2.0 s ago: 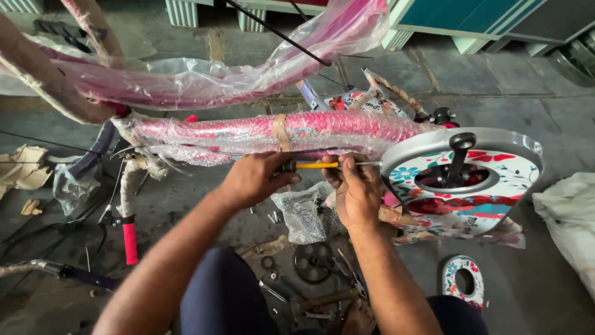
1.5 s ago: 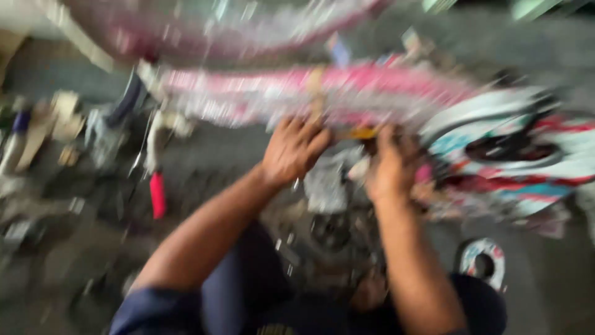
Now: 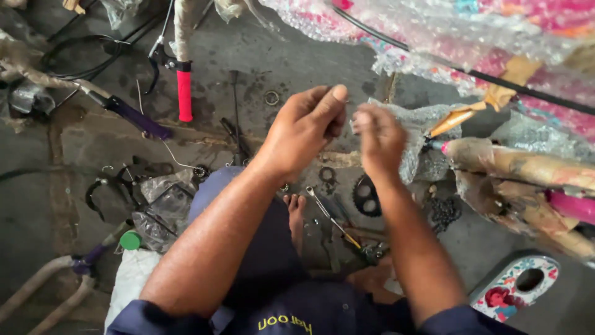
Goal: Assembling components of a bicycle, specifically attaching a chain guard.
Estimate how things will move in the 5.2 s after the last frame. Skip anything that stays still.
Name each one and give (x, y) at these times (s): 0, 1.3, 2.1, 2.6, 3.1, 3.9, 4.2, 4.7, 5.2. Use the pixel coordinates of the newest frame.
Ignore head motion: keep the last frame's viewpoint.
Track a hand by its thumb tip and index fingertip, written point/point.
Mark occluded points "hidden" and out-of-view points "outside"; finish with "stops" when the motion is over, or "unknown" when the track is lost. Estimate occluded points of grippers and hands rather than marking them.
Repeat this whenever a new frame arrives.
small metal screw with washer: (352, 121) hidden hidden hidden (426, 207) (431, 205) (433, 206) (426, 202) hidden
left hand: (342, 92)/(340, 121) (440, 199)/(436, 196) (445, 205)/(438, 210) (429, 179)/(429, 192) (435, 183)/(433, 201) (435, 191)/(433, 199) (430, 194)/(425, 199) (423, 172)/(438, 192) (453, 202)/(476, 201)
right hand: (359, 121)/(360, 113) (453, 216)/(466, 222) (457, 228)/(476, 240) (439, 221)/(453, 234) (439, 218)/(455, 233) (441, 215)/(456, 230) (444, 215)/(458, 229) (433, 215)/(449, 230) (437, 223)/(462, 216)

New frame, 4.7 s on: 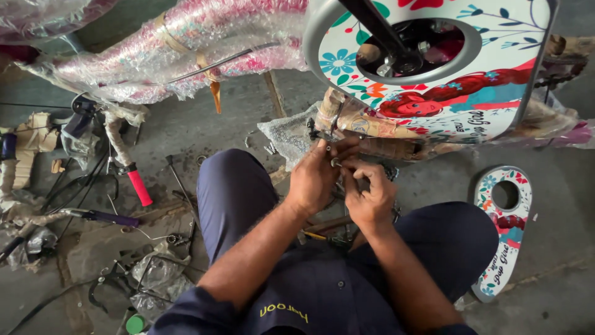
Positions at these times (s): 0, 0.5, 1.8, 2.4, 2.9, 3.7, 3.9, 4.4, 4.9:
floral chain guard with wide silver rim: (442, 73) (442, 73) (451, 64) (437, 71) (454, 74) (435, 64) (446, 75) (467, 73) (484, 82)
left hand: (321, 142)/(340, 150) (340, 150)/(361, 140) outside outside outside (257, 21)/(246, 15) (223, 24)/(228, 9) (222, 33)/(228, 35) (259, 32)/(257, 9)
right hand: (344, 169)/(357, 173) (344, 173)/(351, 157) (443, 148)/(438, 146) (442, 150)/(437, 145) (456, 150)/(446, 148) (475, 149)/(474, 150) (488, 146)/(485, 150) (515, 137)/(516, 136) (509, 132)/(511, 128)

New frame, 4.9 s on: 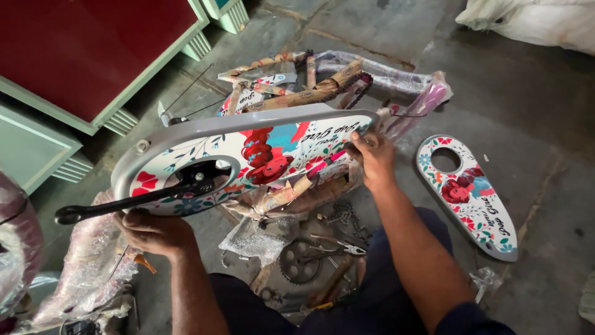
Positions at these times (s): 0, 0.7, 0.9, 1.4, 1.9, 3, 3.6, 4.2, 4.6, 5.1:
floral chain guard with wide silver rim: (244, 156) (236, 162) (235, 166) (230, 172) (230, 176) (228, 181) (232, 174) (237, 177) (242, 182) (230, 207)
left hand: (124, 216)/(128, 198) (333, 155)/(335, 162) (334, 155)/(338, 164) (340, 154)/(346, 159) (341, 156)/(346, 159) (344, 157)/(347, 162) (348, 153)/(348, 155) (349, 155)/(348, 150) (347, 153)/(339, 143) (346, 151)/(339, 147)
right hand: (354, 135)/(358, 130) (352, 160)/(352, 153) (352, 158)/(353, 152) (353, 157)/(355, 150) (356, 156)/(358, 150) (354, 152)/(365, 149) (352, 163)/(338, 159) (359, 170)/(352, 164) (379, 100)/(378, 97) (344, 137)/(337, 145)

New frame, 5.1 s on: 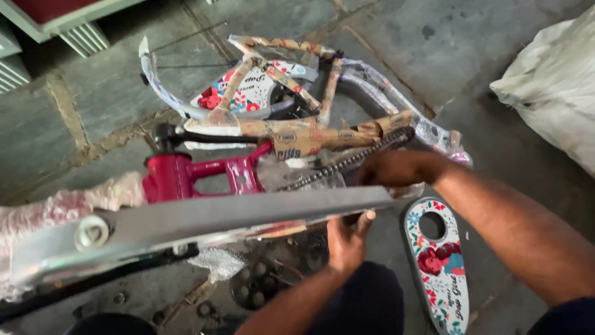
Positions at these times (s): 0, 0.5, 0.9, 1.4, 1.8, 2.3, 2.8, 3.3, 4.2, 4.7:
floral chain guard with wide silver rim: (214, 223) (216, 249) (221, 277) (220, 272) (210, 265) (212, 252) (206, 262) (210, 254) (202, 248) (188, 175)
left hand: (373, 212)/(364, 200) (374, 218)/(370, 206) (367, 239)/(368, 220) (368, 238)/(371, 221) (371, 225)/(369, 216) (372, 220)/(369, 211) (369, 228)/(371, 211) (372, 222)/(368, 213) (372, 222)/(368, 212) (367, 205)/(370, 200)
right hand: (374, 191)/(360, 193) (376, 198)/(369, 201) (376, 200)/(371, 200) (378, 200)/(371, 196) (374, 199)/(366, 199) (376, 200)/(368, 202) (374, 201)/(367, 202) (375, 203)/(364, 203) (370, 203)/(363, 199) unknown

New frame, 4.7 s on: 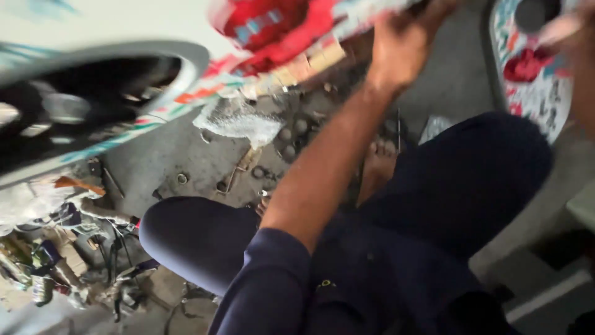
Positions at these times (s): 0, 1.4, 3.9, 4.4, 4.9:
floral chain guard with wide silver rim: (186, 47) (187, 28) outside outside outside
left hand: (441, 15)/(445, 6) outside outside outside outside

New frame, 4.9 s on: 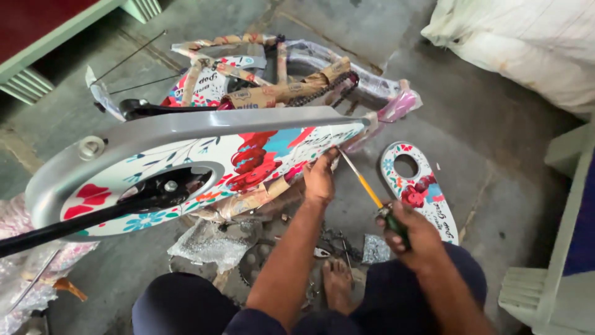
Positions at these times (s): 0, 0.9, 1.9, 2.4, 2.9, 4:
right hand: (395, 208)/(384, 207) (388, 210)/(378, 205) (369, 218)/(375, 201) stops

